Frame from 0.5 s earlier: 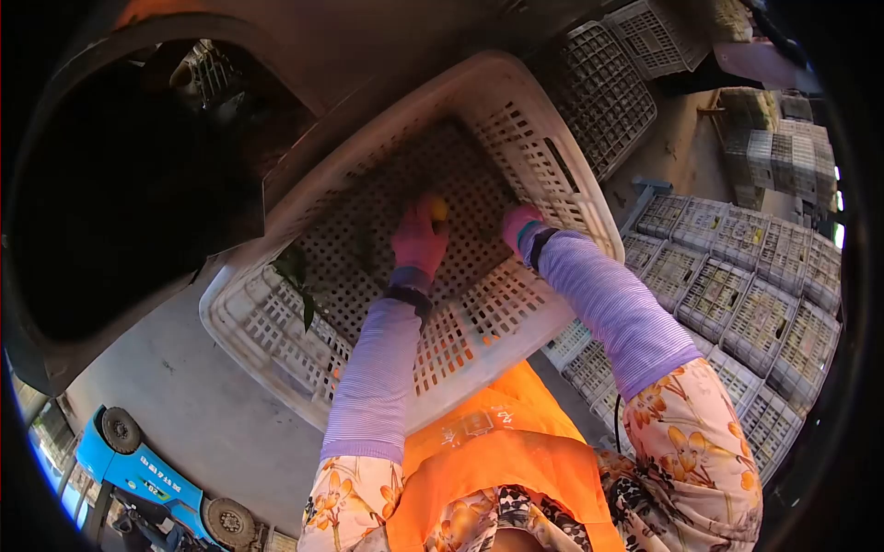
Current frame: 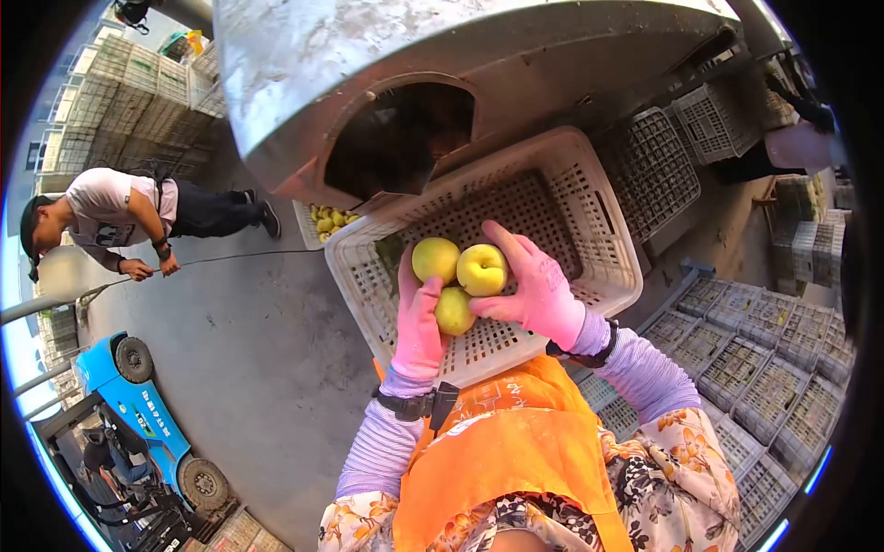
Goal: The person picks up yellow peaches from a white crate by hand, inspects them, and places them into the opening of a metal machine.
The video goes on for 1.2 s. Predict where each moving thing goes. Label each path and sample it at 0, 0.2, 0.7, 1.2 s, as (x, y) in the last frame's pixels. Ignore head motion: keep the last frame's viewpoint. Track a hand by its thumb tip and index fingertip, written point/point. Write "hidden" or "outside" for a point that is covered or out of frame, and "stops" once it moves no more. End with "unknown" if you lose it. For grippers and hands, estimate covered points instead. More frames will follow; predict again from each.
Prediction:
yellow peach: (435, 259) (394, 252) (362, 261) (399, 164)
yellow peach: (482, 269) (454, 252) hidden hidden
yellow peach: (453, 310) (418, 307) (396, 294) (376, 282)
left hand: (436, 275)/(420, 242) (400, 276)/(367, 235) (386, 275)/(329, 253) (377, 260)/(330, 235)
right hand: (479, 303)/(487, 233) (446, 289)/(463, 211) (374, 237)/(396, 152) (386, 187)/(416, 132)

